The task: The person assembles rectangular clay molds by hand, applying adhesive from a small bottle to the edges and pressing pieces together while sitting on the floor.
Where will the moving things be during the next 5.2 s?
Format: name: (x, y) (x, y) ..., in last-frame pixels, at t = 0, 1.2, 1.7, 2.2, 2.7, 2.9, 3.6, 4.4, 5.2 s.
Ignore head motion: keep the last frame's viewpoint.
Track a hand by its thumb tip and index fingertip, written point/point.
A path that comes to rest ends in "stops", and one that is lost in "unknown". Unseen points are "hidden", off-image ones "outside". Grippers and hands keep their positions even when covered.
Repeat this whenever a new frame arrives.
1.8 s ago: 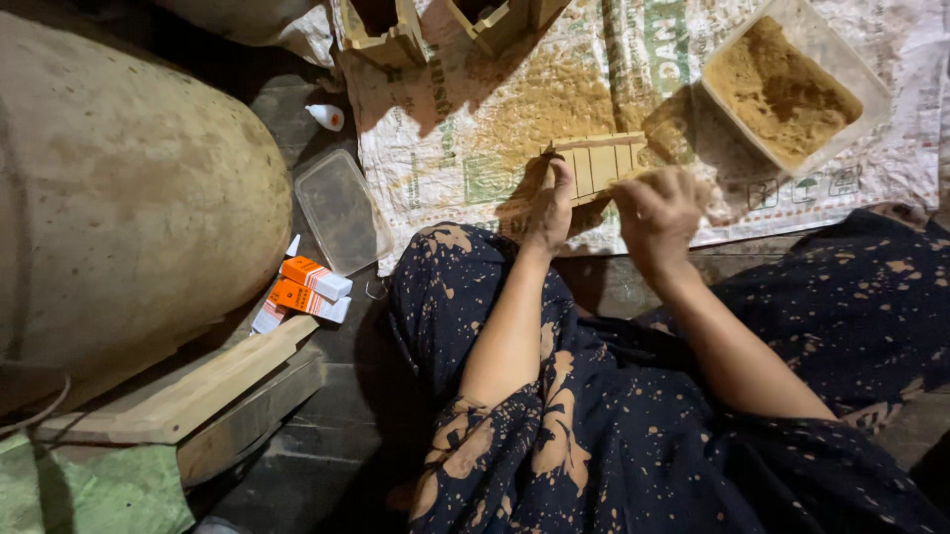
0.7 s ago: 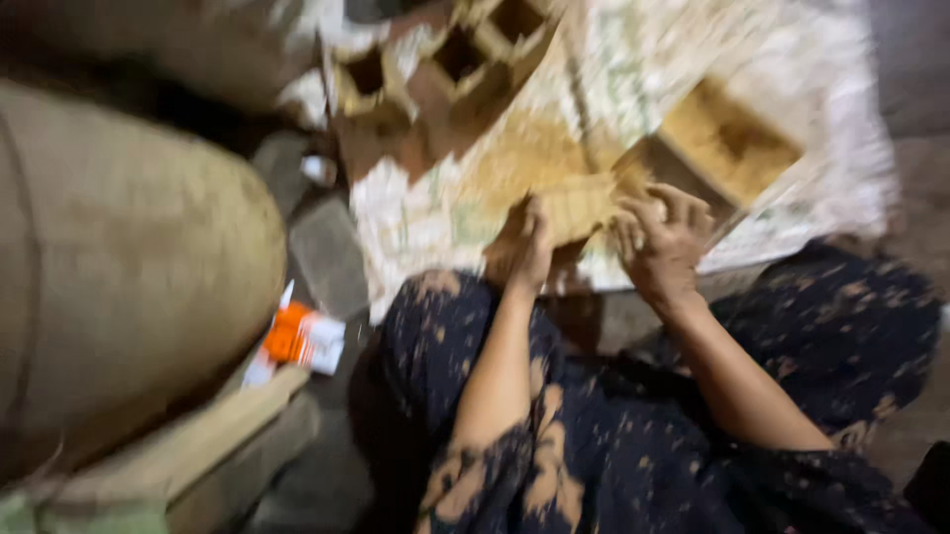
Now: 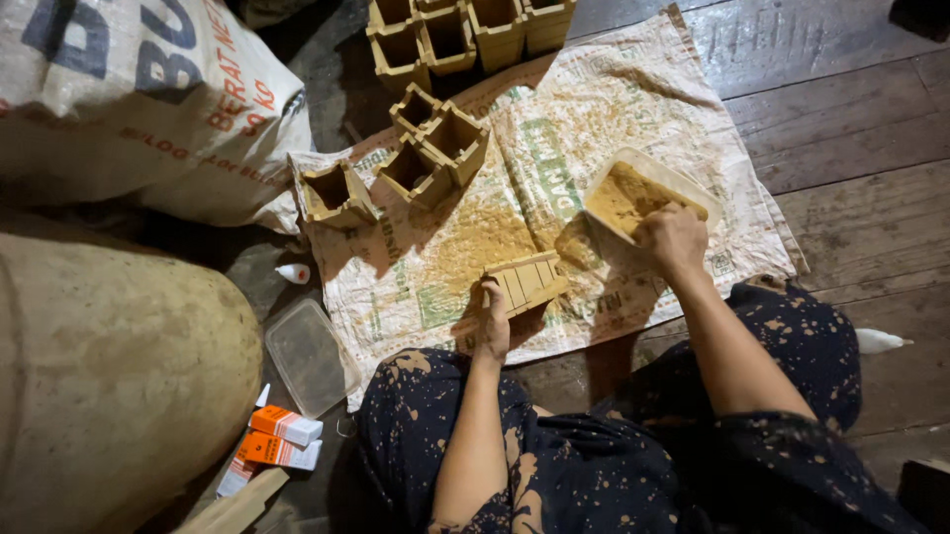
right hand: (643, 233)/(648, 232) (509, 327)/(511, 303) (516, 326)/(521, 301) (653, 219)/(657, 230) (620, 232)/(620, 242) (542, 291)/(539, 298) (506, 333)/(503, 311) (652, 228)/(648, 230) (513, 317)/(499, 307)

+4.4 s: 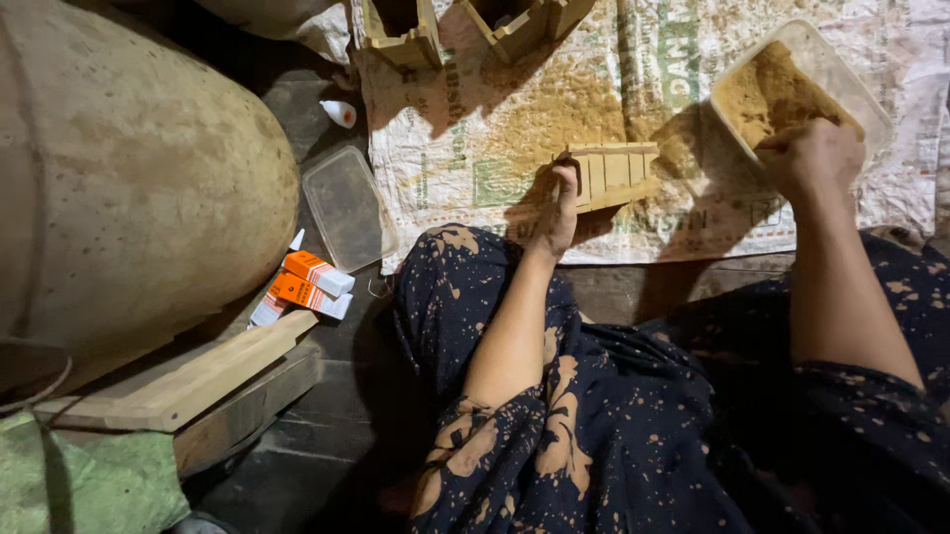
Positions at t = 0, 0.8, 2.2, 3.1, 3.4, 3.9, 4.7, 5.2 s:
left hand: (569, 170)/(576, 182) (572, 169)/(592, 173) (573, 169)/(584, 171) (570, 168)/(573, 182) (563, 171)/(581, 161) (571, 171)/(590, 158) (575, 175)/(581, 168) (568, 173)/(574, 165)
right hand: (773, 142)/(765, 144) (590, 216)/(579, 202) (624, 148)/(624, 134) (664, 177)/(663, 175) (589, 207)/(597, 199) (588, 194)/(598, 178) (622, 218)/(624, 203) (619, 223)/(626, 199)

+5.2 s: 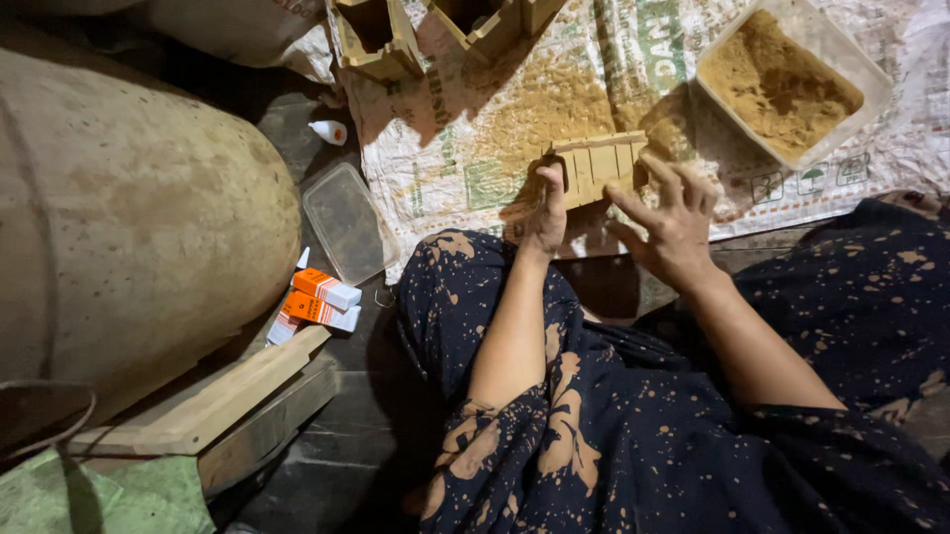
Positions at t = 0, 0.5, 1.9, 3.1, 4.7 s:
left hand: (559, 169)/(566, 160) (563, 167)/(571, 157) (561, 170)/(569, 156) (559, 170)/(572, 154) (543, 187)/(563, 164)
right hand: (608, 218)/(611, 193) (619, 210)/(628, 179) (598, 226)/(611, 200) (599, 226)/(608, 202) (771, 120)/(764, 118)

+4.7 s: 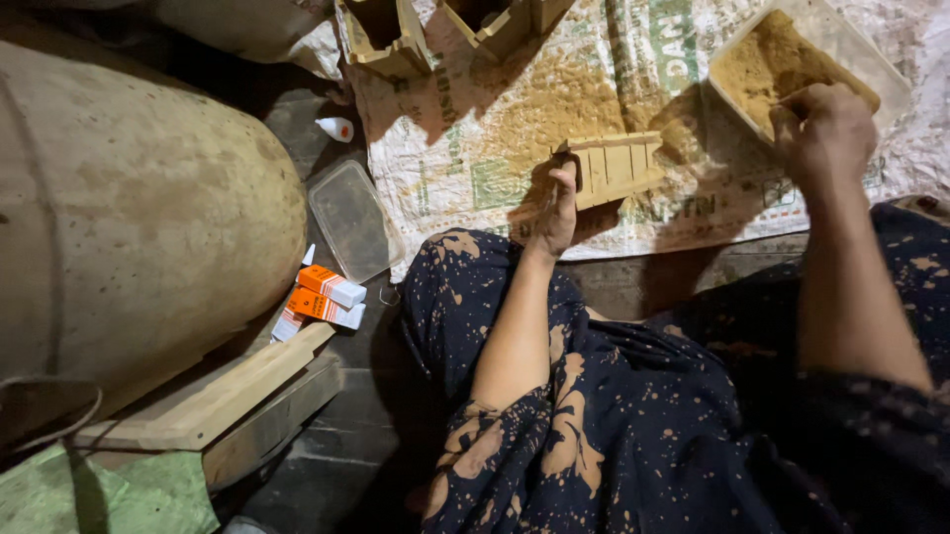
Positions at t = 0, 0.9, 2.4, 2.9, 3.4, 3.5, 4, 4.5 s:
grooved tan rectangular mold: (613, 168) (595, 158) (605, 159) (590, 167) (606, 166) stops
small white glue bottle: hidden hidden outside outside outside (802, 215) (610, 247) (594, 244)
left hand: (547, 183)/(568, 160) (557, 162)/(574, 152) (560, 165)/(567, 161) (540, 174)/(559, 166) (560, 170)/(577, 178) (565, 165)/(577, 171) (576, 161)/(583, 168) (567, 164)/(585, 187)
right hand: (781, 117)/(773, 114) (582, 190)/(590, 175) unknown

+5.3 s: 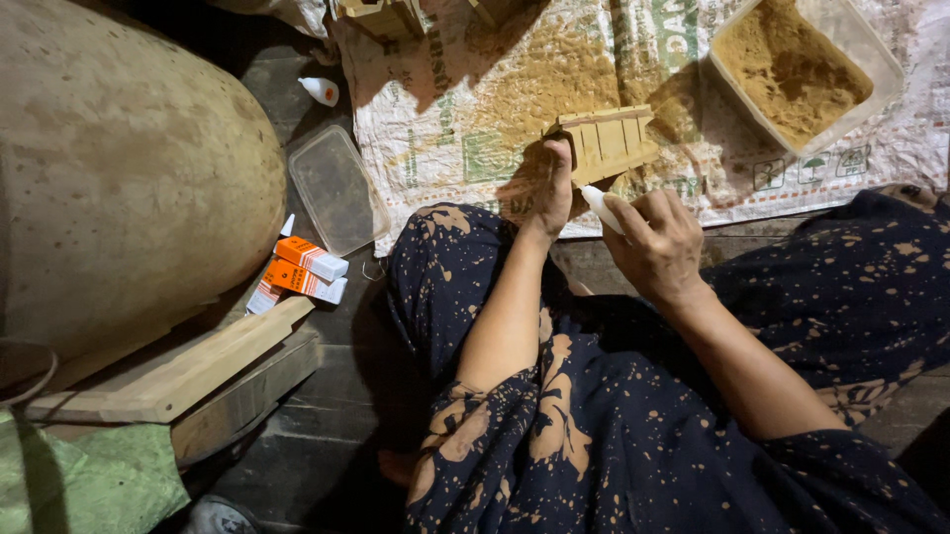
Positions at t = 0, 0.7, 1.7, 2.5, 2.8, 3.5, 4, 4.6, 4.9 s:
small white glue bottle: (603, 208) (627, 202) (661, 192) (682, 187) (690, 183) (641, 203) (674, 186) (689, 185) (754, 167)
left hand: (576, 142)/(585, 150) (568, 143)/(580, 148) (568, 144)/(579, 148) (566, 143)/(576, 147) (565, 141)/(576, 147) (566, 143)/(576, 151) (563, 141)/(572, 148) (565, 145)/(574, 151) (574, 153)/(564, 122)
right hand: (606, 210)/(610, 207) (620, 206)/(628, 200) (657, 200)/(660, 190) (680, 195)/(680, 185) (691, 198)/(692, 186) (638, 203)/(642, 200) (673, 195)/(675, 188) (690, 194)/(690, 185) (736, 183)/(750, 174)

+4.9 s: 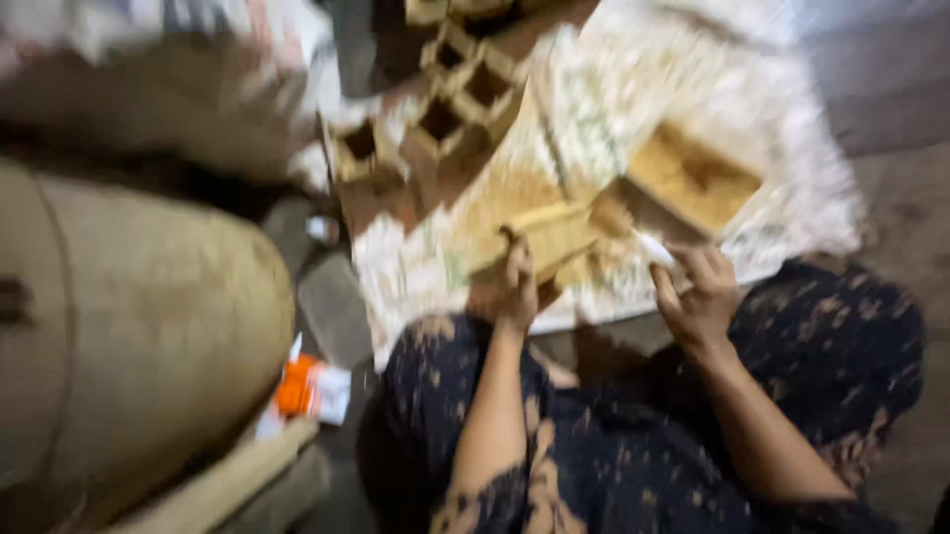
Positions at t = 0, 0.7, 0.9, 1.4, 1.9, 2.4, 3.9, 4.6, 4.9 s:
grooved tan rectangular mold: (552, 237) (531, 239) (535, 237) (566, 238) (600, 247) stops
small white glue bottle: (656, 249) outside (935, 325) outside stops
left hand: (527, 253)/(521, 228) (528, 250)/(501, 268) (532, 253)/(510, 271) (574, 264)/(562, 251) (593, 280)/(581, 262) (594, 282)/(585, 262) (592, 281)/(583, 264) stops
right hand: (666, 261)/(673, 252) (921, 304)/outside (915, 316)/outside (729, 230)/(724, 207) (663, 222)/(632, 232) (656, 224)/(643, 231) (660, 222)/(642, 226) (654, 226)/(635, 228) (654, 226)/(633, 228)

